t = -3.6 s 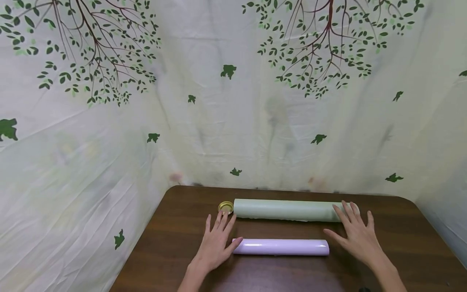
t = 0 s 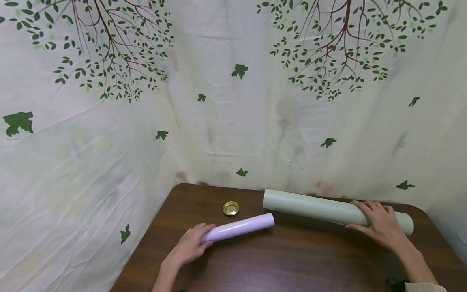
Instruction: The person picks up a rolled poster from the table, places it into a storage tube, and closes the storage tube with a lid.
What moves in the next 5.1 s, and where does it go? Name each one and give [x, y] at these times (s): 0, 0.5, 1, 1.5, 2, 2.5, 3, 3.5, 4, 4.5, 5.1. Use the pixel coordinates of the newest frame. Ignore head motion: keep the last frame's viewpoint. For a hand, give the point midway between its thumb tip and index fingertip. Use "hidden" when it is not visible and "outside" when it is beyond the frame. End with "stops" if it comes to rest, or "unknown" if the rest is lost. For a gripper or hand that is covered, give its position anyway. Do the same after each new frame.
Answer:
rolled white poster: [231, 230] [217, 221] [221, 218] [225, 220] [229, 220] [231, 222] stops
pale green storage tube: [336, 212] [346, 215] [338, 218] [333, 220] [327, 220] [322, 221] [321, 222] [320, 223] stops
left hand: [207, 234] [194, 227] [196, 221] [200, 221] [210, 220] [221, 221] [225, 221] [230, 221] [231, 222] [230, 224] [229, 220]
right hand: [342, 214] [350, 219] [343, 221] [339, 221] [333, 220] [328, 221] [327, 222] [326, 223] stops

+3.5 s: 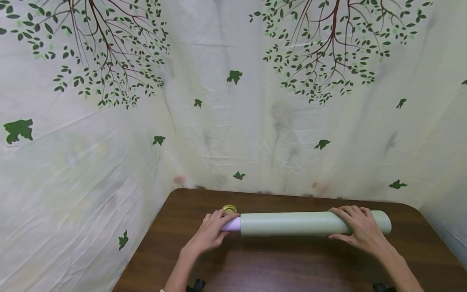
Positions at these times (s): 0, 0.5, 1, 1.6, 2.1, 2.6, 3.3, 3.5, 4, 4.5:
left hand: [228, 223] [229, 224] [228, 226] [226, 222] [194, 207] [203, 216] [209, 219] [212, 221] [219, 221] [227, 222]

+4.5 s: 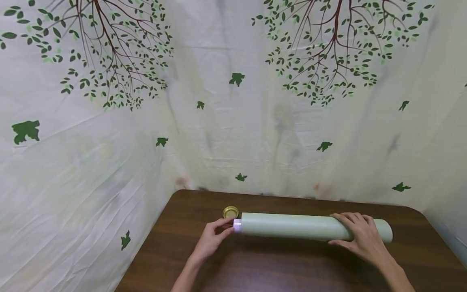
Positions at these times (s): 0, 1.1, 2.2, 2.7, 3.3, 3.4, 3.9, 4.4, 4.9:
pale green storage tube: [316, 227] [315, 228] [326, 231] [326, 231] [326, 229] [325, 228] [325, 228] [319, 226] [316, 226]
round gold lid: [231, 213] [231, 213] [231, 213] [233, 212] [229, 208] [227, 207] [224, 209] [236, 214] [240, 217]
left hand: [229, 223] [229, 225] [220, 214] [228, 211] [225, 208] [224, 207] [224, 206] [233, 212] [237, 214]
right hand: [322, 229] [321, 230] [332, 233] [332, 233] [331, 231] [331, 231] [330, 230] [326, 229] [322, 228]

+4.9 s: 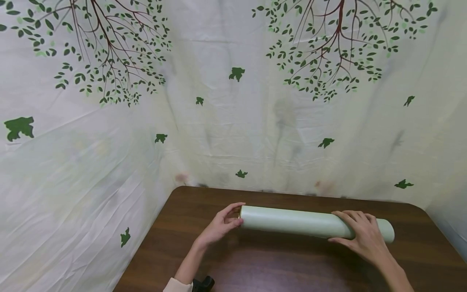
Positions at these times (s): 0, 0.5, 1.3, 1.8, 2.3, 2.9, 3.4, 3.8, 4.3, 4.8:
pale green storage tube: [317, 224] [317, 226] [323, 230] [321, 228] [319, 227] [321, 231] [319, 237] [316, 240] [310, 237] [305, 238]
left hand: [237, 212] [234, 214] [237, 218] [237, 210] [235, 210] [236, 216] [236, 222] [234, 224] stops
right hand: [323, 226] [326, 230] [329, 235] [328, 233] [325, 231] [327, 234] [325, 239] [322, 242] [316, 240] [310, 238]

